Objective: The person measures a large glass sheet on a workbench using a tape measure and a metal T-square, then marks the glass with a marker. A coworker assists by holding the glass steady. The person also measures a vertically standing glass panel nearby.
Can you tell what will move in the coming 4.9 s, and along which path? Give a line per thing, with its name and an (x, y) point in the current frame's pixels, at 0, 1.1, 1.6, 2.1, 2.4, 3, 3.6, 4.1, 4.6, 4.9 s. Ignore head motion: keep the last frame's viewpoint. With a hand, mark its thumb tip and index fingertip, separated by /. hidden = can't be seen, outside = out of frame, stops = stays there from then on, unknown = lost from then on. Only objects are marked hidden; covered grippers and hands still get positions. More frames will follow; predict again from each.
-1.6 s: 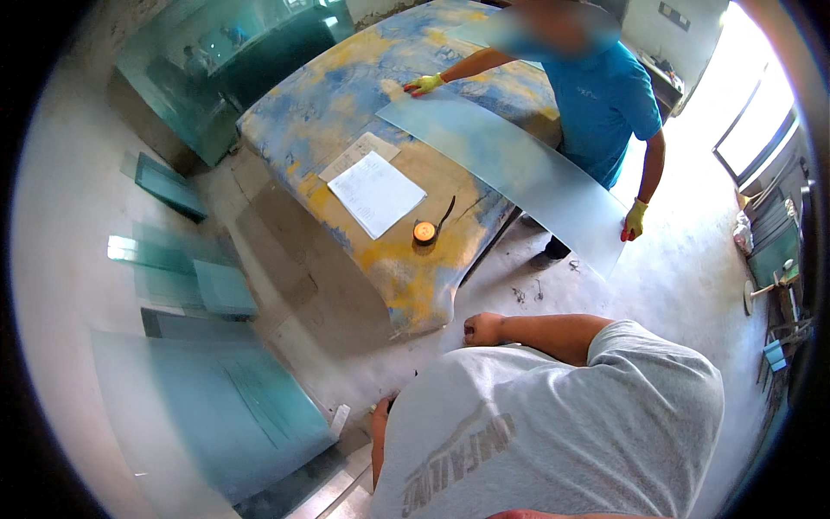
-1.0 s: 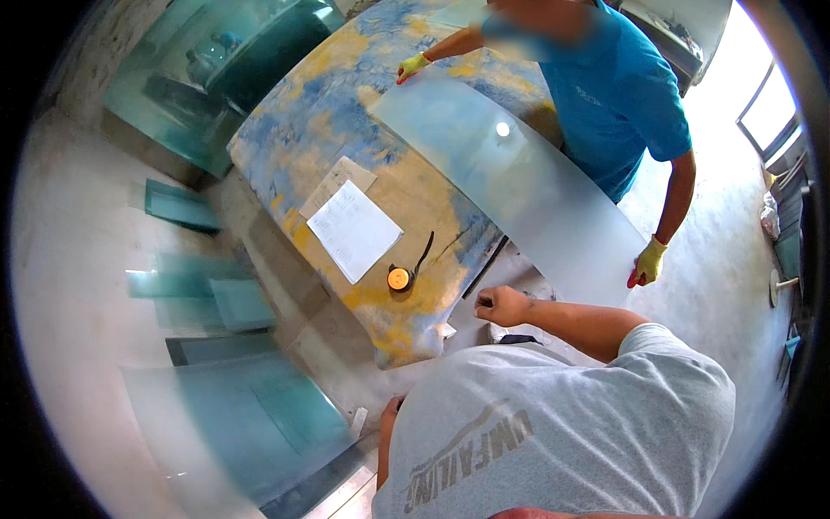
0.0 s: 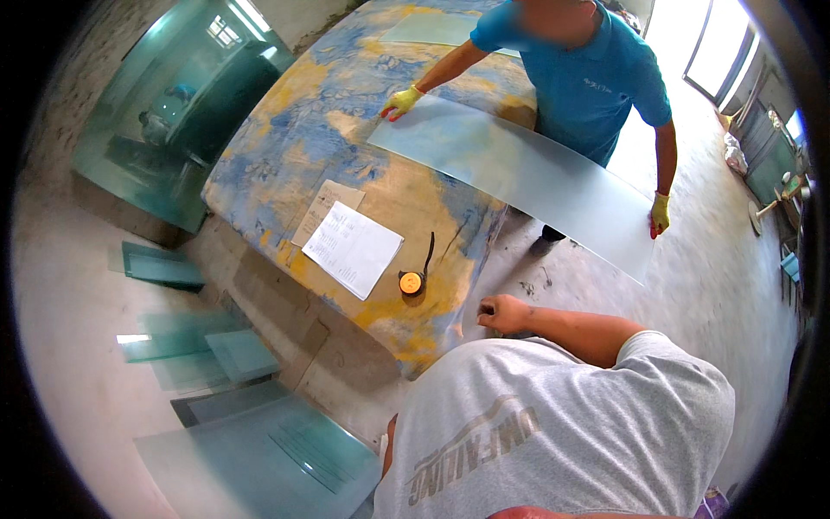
right hand: (480, 320)/(484, 316) (468, 329)/(471, 328) (475, 336)/(478, 333) (538, 338)/(543, 335) (558, 339)/(558, 339) (478, 248)/(479, 243) (452, 261)/(439, 242) stops

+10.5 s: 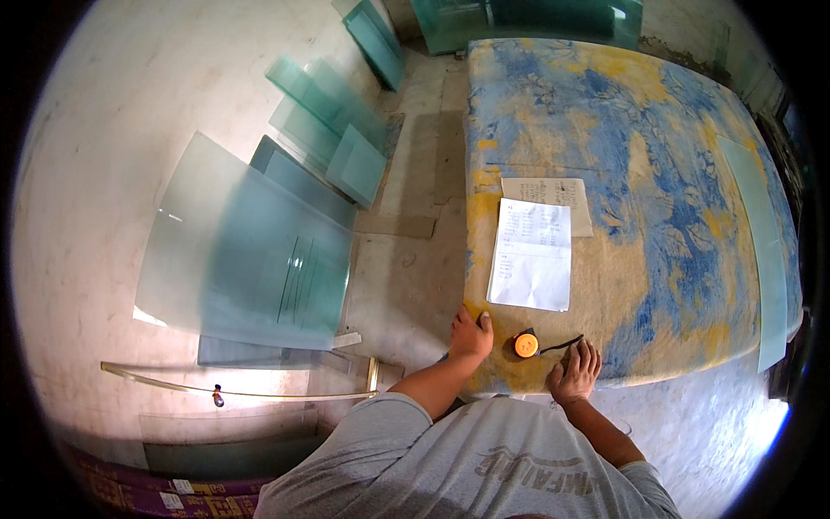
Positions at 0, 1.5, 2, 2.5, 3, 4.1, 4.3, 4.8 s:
orange and black tape measure: (525, 345) (525, 345) (523, 340) (533, 340) (526, 317) (379, 157) (386, 140) (413, 133)
left hand: (486, 315)/(463, 304) (489, 315)/(466, 306) (490, 313)/(468, 305) (386, 371)/(386, 366) (334, 382)/(336, 379) (367, 164)/(369, 172) (358, 135)/(358, 142) (307, 137)/(309, 139)
right hand: (562, 366)/(577, 345) (565, 367)/(578, 346) (514, 358)/(521, 334) (527, 337)/(539, 327) (510, 310)/(528, 298) (367, 163)/(376, 159) (388, 151)/(395, 151) (436, 158)/(442, 160)

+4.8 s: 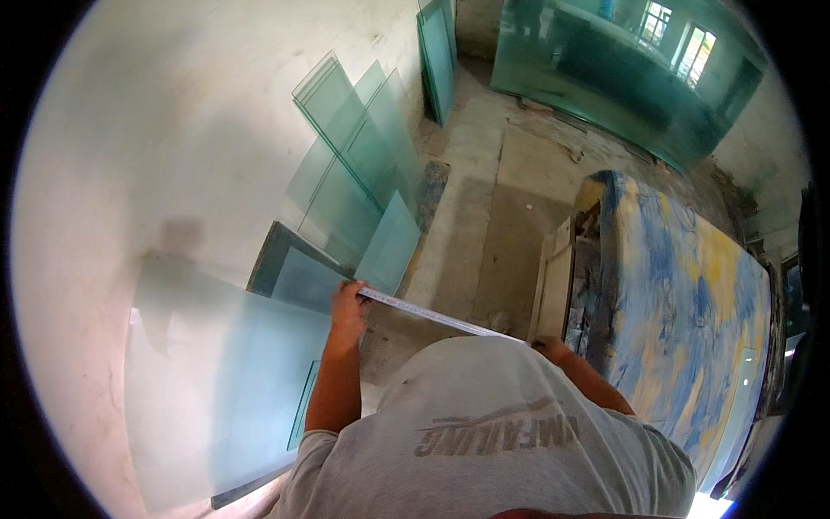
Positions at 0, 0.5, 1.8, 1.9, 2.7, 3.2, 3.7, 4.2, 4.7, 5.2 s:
orange and black tape measure: (536, 345) (544, 281) (420, 257) (426, 269) (458, 255) (521, 204) (546, 160) (556, 136) (534, 77) (516, 57)
left hand: (363, 287)/(363, 287) (444, 292)/(444, 293) (406, 261)/(412, 262) (418, 276)/(424, 276) (460, 260)/(452, 261) (448, 200)/(447, 204) (485, 110)/(486, 116) (522, 81)/(519, 87) (539, 62)/(537, 63) (517, 58)/(515, 59)
right hand: (531, 349)/(533, 345) (538, 286)/(538, 286) (484, 190)/(481, 190) (475, 188)/(472, 189) (486, 185)/(486, 186) (527, 209)/(526, 213) (543, 164)/(541, 168) (552, 140)/(550, 145) (543, 68)/(540, 71) (562, 59)/(559, 63)

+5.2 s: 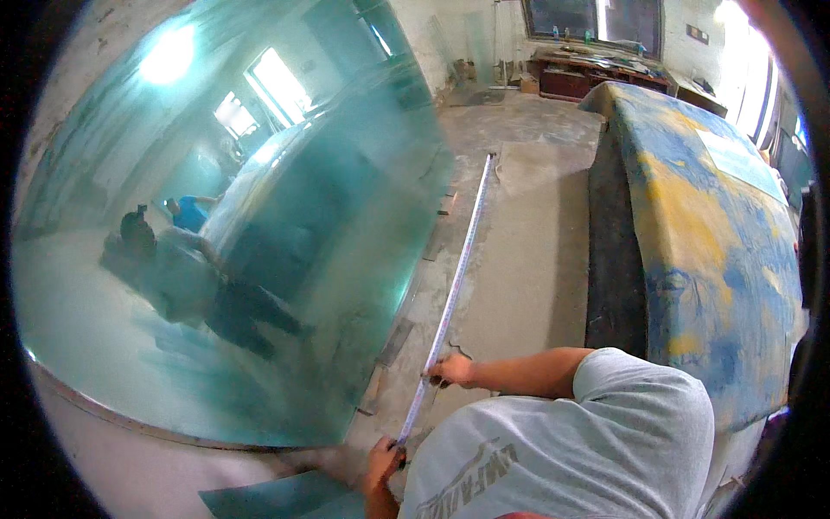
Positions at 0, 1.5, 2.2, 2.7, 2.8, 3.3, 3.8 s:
orange and black tape measure: (396, 452) (223, 354) (210, 342) (212, 341) (212, 342) (211, 341) (230, 362)
left hand: (398, 451)/(395, 449) (223, 350)/(222, 355) (213, 336)/(213, 345) (213, 336)/(213, 346) (214, 337)/(214, 348) (213, 337)/(213, 348) (237, 363)/(235, 368)
right hand: (424, 374)/(428, 378) (296, 191)/(296, 198) (293, 197)/(293, 203) (292, 202)/(293, 207) (292, 203)/(292, 208) (290, 205)/(290, 209) (300, 217)/(299, 221)

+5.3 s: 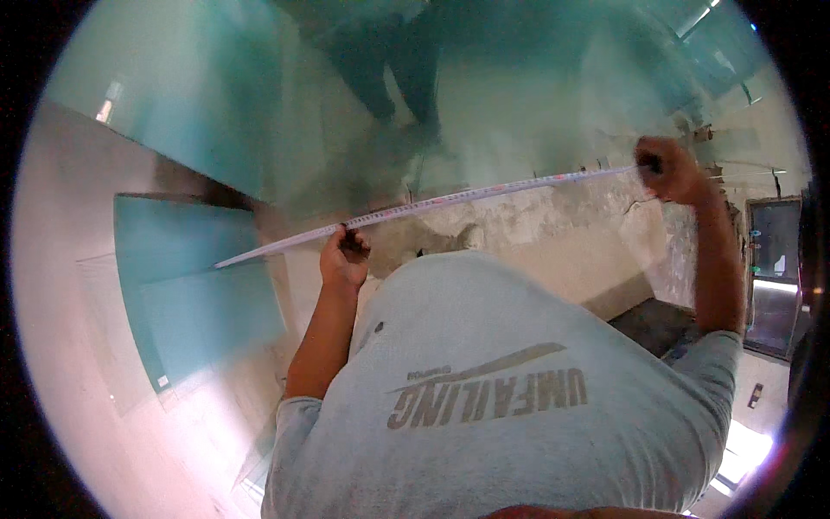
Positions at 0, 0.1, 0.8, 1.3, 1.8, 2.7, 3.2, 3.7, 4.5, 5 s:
orange and black tape measure: (650, 165) (674, 140) (641, 50) (621, 18) (650, 31) (608, 0) (676, 67) (687, 143) (611, 299) (597, 335)
left hand: (334, 227)/(340, 227) (346, 233)/(353, 236) (352, 319)/(348, 321) (355, 293)/(354, 294) (348, 305)/(346, 306) (349, 308)/(347, 309) (352, 292)/(349, 291) (351, 276)/(349, 272) (389, 290)/(388, 287) (426, 246)/(425, 240)
right hand: (640, 173)/(638, 165) (672, 153)/(670, 146) (608, 20)/(622, 18) (626, 13)/(631, 12) (627, 16)/(629, 13) outside (659, 62)/(658, 51) (694, 145)/(689, 133) (618, 285)/(608, 289) (608, 322)/(597, 328)

